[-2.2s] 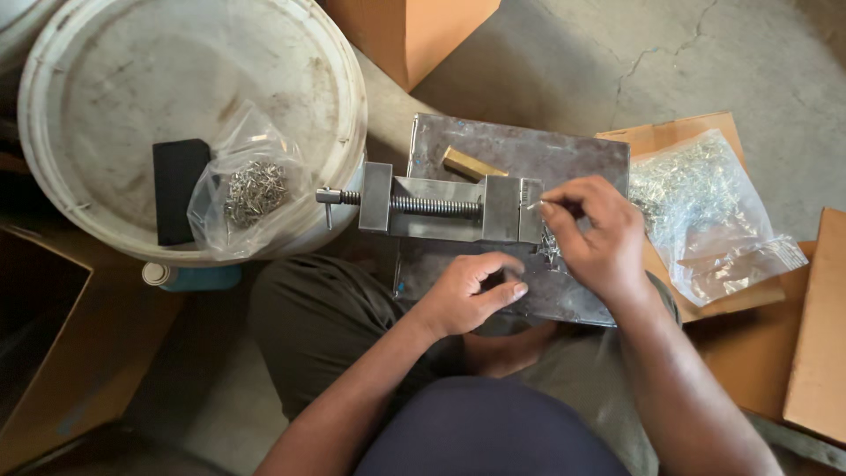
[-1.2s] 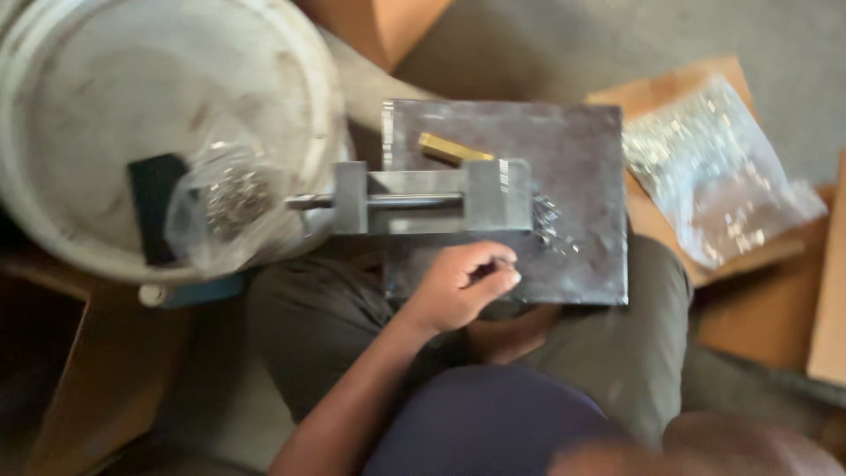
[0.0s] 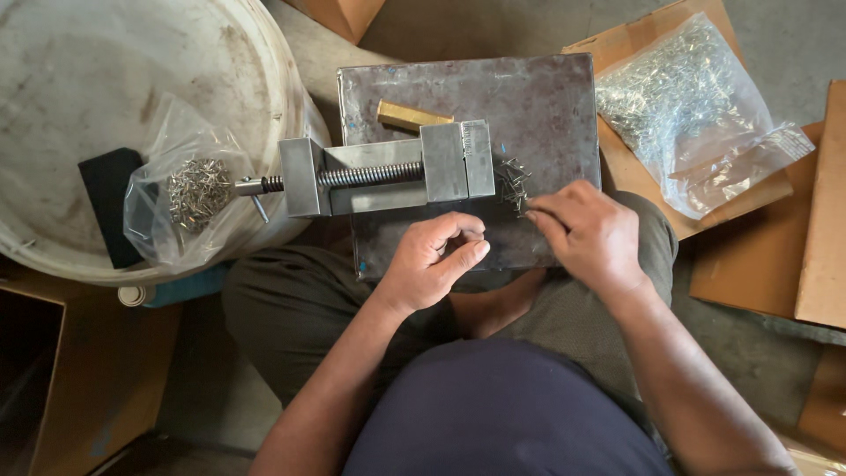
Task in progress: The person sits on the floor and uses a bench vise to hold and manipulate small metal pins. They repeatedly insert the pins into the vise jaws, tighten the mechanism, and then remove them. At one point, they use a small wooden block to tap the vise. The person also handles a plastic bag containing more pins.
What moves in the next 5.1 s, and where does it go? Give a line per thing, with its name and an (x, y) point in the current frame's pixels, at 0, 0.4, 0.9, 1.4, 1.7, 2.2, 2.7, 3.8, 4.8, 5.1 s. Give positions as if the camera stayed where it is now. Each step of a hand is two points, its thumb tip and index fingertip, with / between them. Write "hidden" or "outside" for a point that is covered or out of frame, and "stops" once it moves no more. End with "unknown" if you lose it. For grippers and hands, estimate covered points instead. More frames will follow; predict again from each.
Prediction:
small metal pin: (524, 208) (531, 211) (495, 229) (495, 231) (497, 239) (496, 229) (497, 174) (466, 159) hidden hidden
left hand: (485, 248)/(483, 237) (494, 253)/(490, 235) (495, 249)/(496, 239) (494, 248)/(494, 237) (501, 261)/(495, 242) (489, 244)/(488, 242) stops
right hand: (532, 214)/(533, 205) (536, 214)/(540, 211) (505, 226)/(504, 223) (505, 224)/(504, 223) (502, 225)/(503, 224) (507, 232)/(505, 228) (505, 180)/(510, 171) (480, 159)/(477, 149) (559, 220)/(561, 211) (554, 224)/(556, 211)

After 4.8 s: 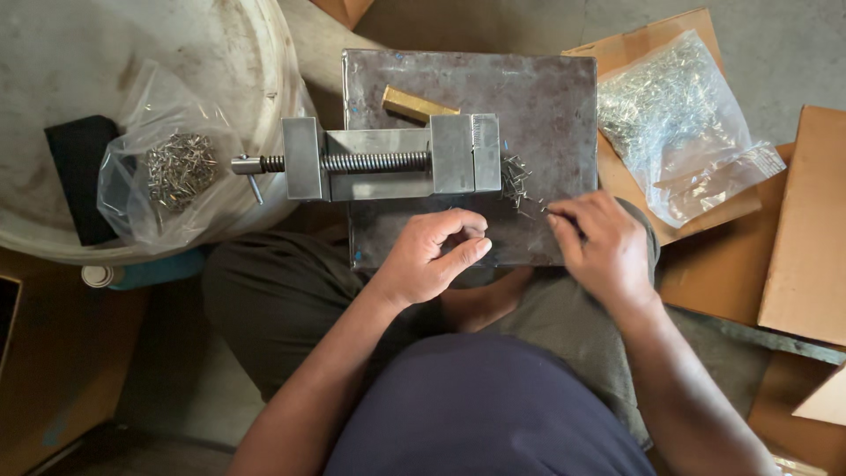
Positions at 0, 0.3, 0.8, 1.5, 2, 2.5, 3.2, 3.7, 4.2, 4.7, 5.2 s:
small metal pin: hidden (542, 208) (543, 206) (495, 227) (487, 231) (488, 149) hidden hidden hidden hidden hidden
left hand: (487, 245)/(483, 232) (487, 246)/(485, 233) (492, 247)/(488, 232) (490, 245)/(483, 254) (482, 241)/(481, 261) (488, 245)/(491, 226) (487, 242)/(490, 229) stops
right hand: (553, 218)/(556, 209) (548, 222)/(550, 209) (546, 211)/(557, 211) (504, 227)/(502, 234) (498, 241)/(501, 236) (503, 148)/(508, 137) (510, 149)/(510, 136) (562, 204)/(564, 194) (544, 210)/(550, 204) (558, 196)/(561, 191) (552, 204)/(558, 202)

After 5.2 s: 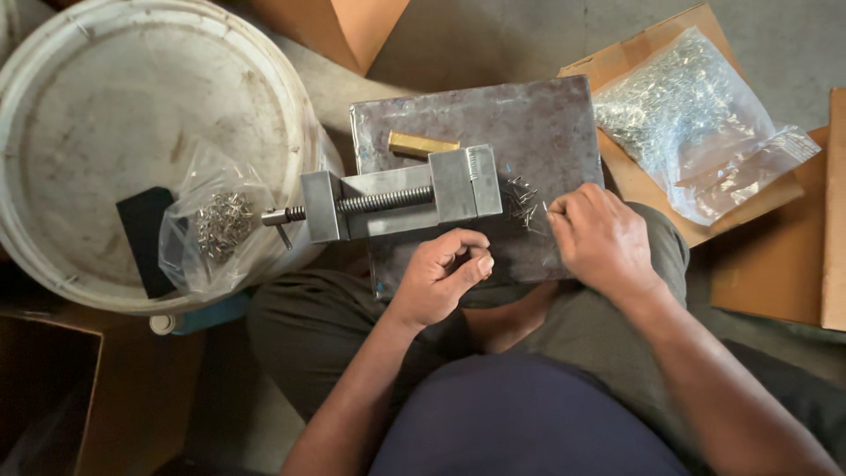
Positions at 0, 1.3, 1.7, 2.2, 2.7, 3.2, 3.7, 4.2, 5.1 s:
small metal pin: (546, 208) (498, 253) (507, 199) (483, 179) (483, 197) (476, 201) (476, 201) (476, 201) hidden
small metal pin: hidden hidden hidden hidden hidden hidden hidden (525, 223) (492, 257)
left hand: (489, 263)/(491, 250) (488, 261)/(499, 263) (493, 264)/(495, 259) (491, 262)/(494, 258) (489, 260)/(493, 254) (488, 265)/(490, 259) (485, 261)/(487, 258) (488, 260)/(490, 254) (496, 276)/(494, 269)
right hand: (555, 217)/(561, 214) (502, 258)/(501, 253) (511, 207)/(515, 197) (489, 181)/(495, 173) (488, 198)/(492, 189) (544, 190)/(544, 181) (533, 226)/(534, 212) (534, 230)/(536, 221) (504, 249)/(502, 244)

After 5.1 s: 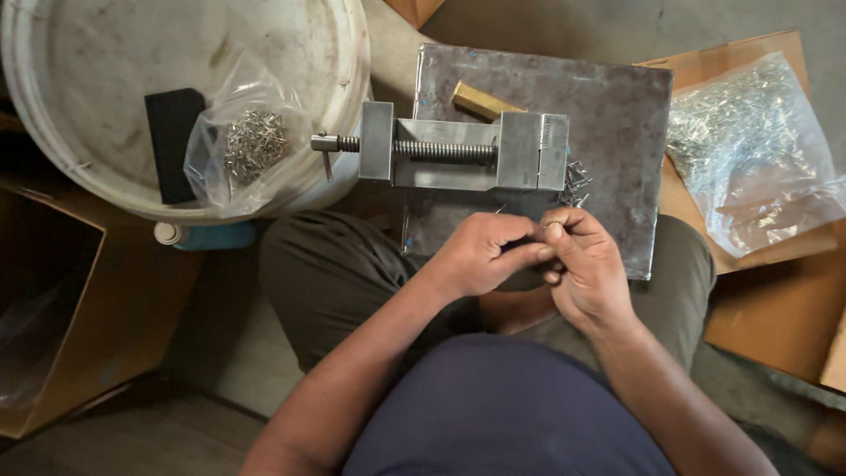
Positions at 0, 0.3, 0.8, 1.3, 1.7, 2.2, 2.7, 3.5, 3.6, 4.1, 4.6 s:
small metal pin: (545, 235) (547, 235) (553, 169) hidden hidden hidden hidden hidden hidden hidden hidden
small metal pin: hidden hidden hidden hidden hidden hidden (606, 191) (546, 245) (546, 242) (569, 213) (557, 165)
left hand: (548, 255)/(545, 247) (544, 248)/(537, 249) (542, 243)/(542, 230) (542, 244)/(541, 236) (539, 241)/(536, 235) (529, 241)/(527, 233) (536, 244)/(533, 236) (554, 253)/(553, 236) (554, 253)/(550, 245) (538, 243)/(538, 238) (543, 243)/(539, 233)
right hand: (558, 230)/(555, 224) (560, 238)/(559, 231) (573, 172)/(577, 163) (581, 165)/(578, 155) (585, 209)/(594, 168) (551, 221)/(577, 145) (606, 206)/(612, 191) (558, 240)/(548, 247) (555, 240)/(546, 245) (573, 218)/(580, 210) (569, 167)/(575, 156)

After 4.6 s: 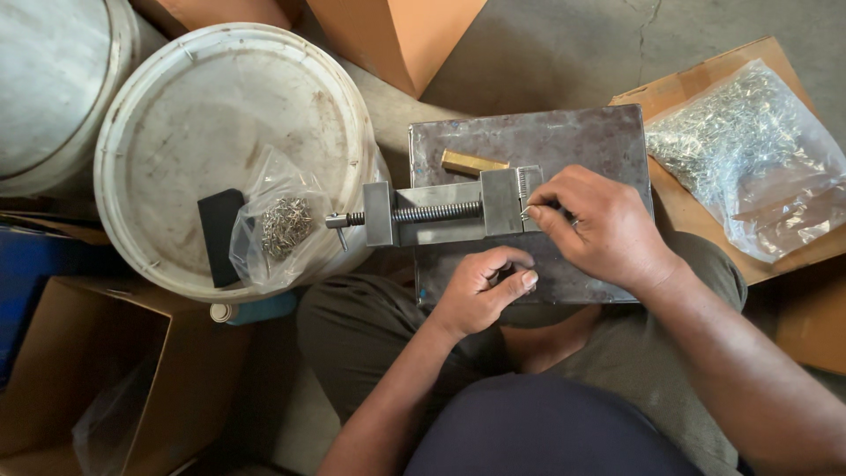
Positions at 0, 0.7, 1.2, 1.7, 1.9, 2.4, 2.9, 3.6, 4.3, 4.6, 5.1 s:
small metal pin: hidden hidden hidden (585, 220) (587, 220) (558, 248) (532, 268) (541, 275) (528, 208) (524, 211) (524, 256)
left hand: (534, 278)/(533, 268) (524, 278)/(525, 268) (528, 281)/(528, 274) (524, 278)/(525, 268) (526, 276)/(526, 269) (530, 277)/(529, 264) (529, 274)/(526, 272) (538, 284)/(531, 278) (525, 266)/(527, 271) (521, 261)/(528, 266) (518, 261)/(526, 266)
right hand: (535, 210)/(539, 201) (610, 205)/(609, 195) (584, 229)/(589, 217) (593, 227)/(599, 221) (597, 226)/(602, 219) (569, 251)/(577, 241) (542, 274)/(545, 262) (550, 275)/(552, 270) (538, 208)/(542, 203) (533, 211)/(537, 205) (536, 270)/(536, 251)

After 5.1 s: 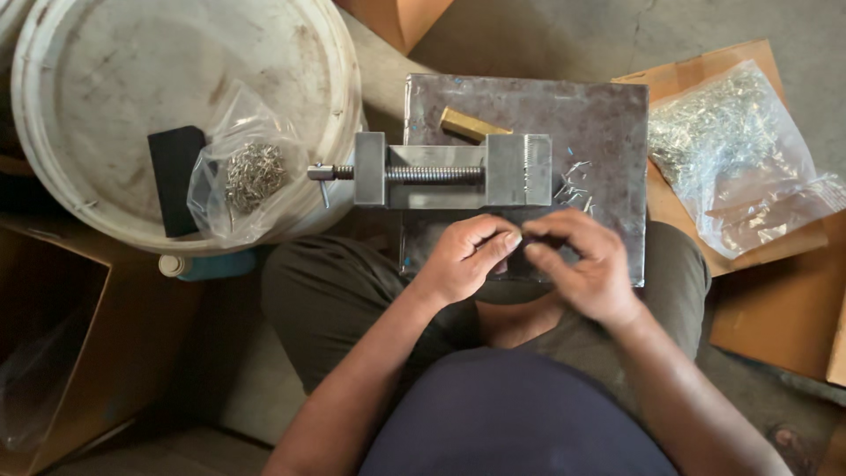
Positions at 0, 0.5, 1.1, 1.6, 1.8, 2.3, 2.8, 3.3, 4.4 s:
small metal pin: (521, 234) (526, 246) (531, 184) hidden hidden hidden hidden hidden hidden
small metal pin: hidden hidden hidden hidden hidden (584, 219) (538, 253) (555, 204) (537, 183)
left hand: (514, 239)/(518, 245) (520, 247)/(518, 259) (524, 253)/(522, 253) (518, 248)/(515, 253) (518, 249)/(516, 252) (524, 250)/(523, 248) (530, 258)/(527, 259) stops
right hand: (533, 249)/(536, 229) (535, 251)/(539, 244) (541, 190)/(543, 180) (615, 199)/(615, 188) (608, 231)/(608, 218) (594, 230)/(597, 225) (552, 249)/(545, 253) (560, 207)/(567, 199) (547, 191)/(552, 182)

